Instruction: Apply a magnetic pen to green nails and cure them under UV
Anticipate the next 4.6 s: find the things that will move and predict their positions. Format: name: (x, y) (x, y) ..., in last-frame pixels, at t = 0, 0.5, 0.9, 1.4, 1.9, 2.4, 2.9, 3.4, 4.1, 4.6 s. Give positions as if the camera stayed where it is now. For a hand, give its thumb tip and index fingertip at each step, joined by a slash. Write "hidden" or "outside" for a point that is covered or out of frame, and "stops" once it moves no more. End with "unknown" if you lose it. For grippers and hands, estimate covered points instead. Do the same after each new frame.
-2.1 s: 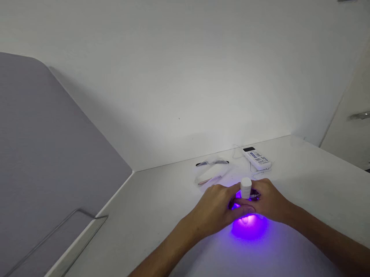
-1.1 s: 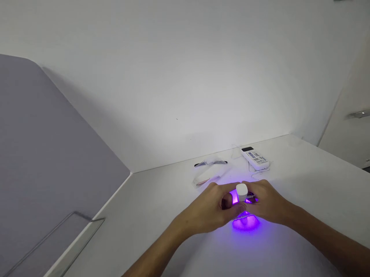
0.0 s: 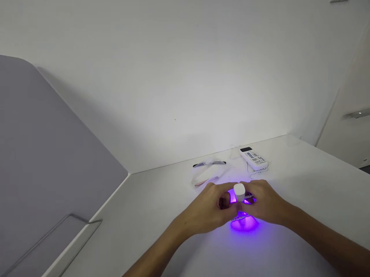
left hand: (236, 209)/(245, 207) (242, 207)/(237, 208) (241, 208)/(247, 207) (236, 217)/(240, 213) (237, 216)/(237, 212) (237, 216)/(243, 210) (235, 214)/(242, 210) (242, 211)/(235, 210) (239, 212)/(238, 210) (246, 209)/(241, 206)

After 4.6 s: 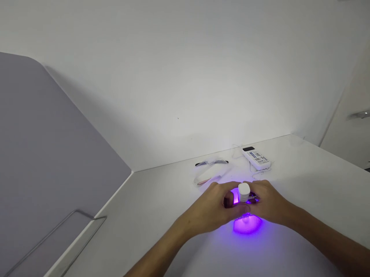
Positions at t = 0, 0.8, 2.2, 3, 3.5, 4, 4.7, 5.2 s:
left hand: (249, 209)/(243, 206) (238, 215)/(244, 209) stops

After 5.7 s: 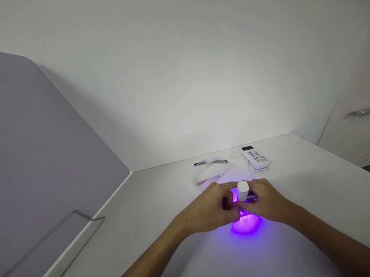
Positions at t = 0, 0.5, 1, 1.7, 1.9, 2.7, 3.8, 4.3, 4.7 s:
left hand: (235, 213)/(234, 210) (235, 212)/(235, 210) (244, 213)/(237, 210) (232, 210)/(236, 210) (230, 208)/(237, 210) (250, 210)/(238, 209) (243, 205)/(241, 207) (242, 205)/(242, 208) (240, 208)/(250, 204)

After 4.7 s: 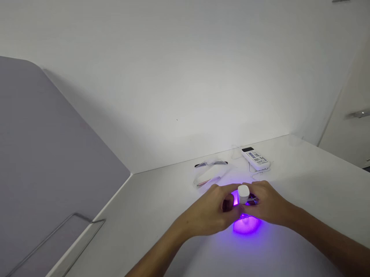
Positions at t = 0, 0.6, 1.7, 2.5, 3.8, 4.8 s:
left hand: (241, 210)/(251, 206) (244, 210)/(251, 205) (236, 212)/(243, 211) (251, 206)/(238, 211) (240, 210)/(243, 211) (235, 213)/(238, 213)

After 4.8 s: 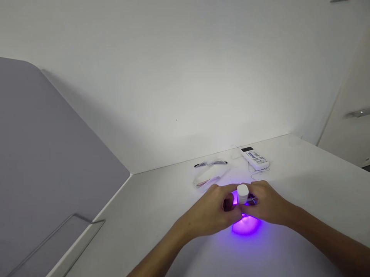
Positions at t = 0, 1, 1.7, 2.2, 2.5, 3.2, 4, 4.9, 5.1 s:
left hand: (234, 213)/(237, 212) (236, 212)/(242, 211) (238, 212)/(242, 211) (236, 211)/(241, 211) (236, 211)/(242, 212) (239, 211)/(240, 212) (246, 210)/(239, 211) (243, 211)/(239, 212) (242, 212)/(240, 212)

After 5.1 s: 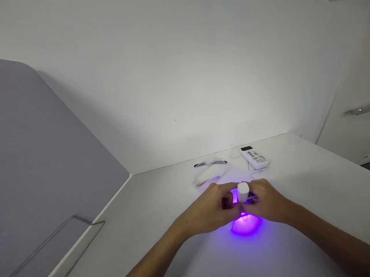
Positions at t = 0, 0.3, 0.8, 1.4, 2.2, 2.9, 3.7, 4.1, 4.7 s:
small white UV lamp: (243, 192) (243, 192) (243, 193) (243, 191) (249, 186) stops
left hand: (241, 210)/(239, 210) (239, 209)/(243, 209) (239, 210)/(240, 210) (242, 208)/(243, 208) (240, 200)/(244, 206) (246, 201)/(245, 210) stops
right hand: (241, 204)/(249, 203) (242, 203)/(249, 205) (242, 203)/(249, 204) (241, 203)/(250, 202) (243, 195)/(254, 200) stops

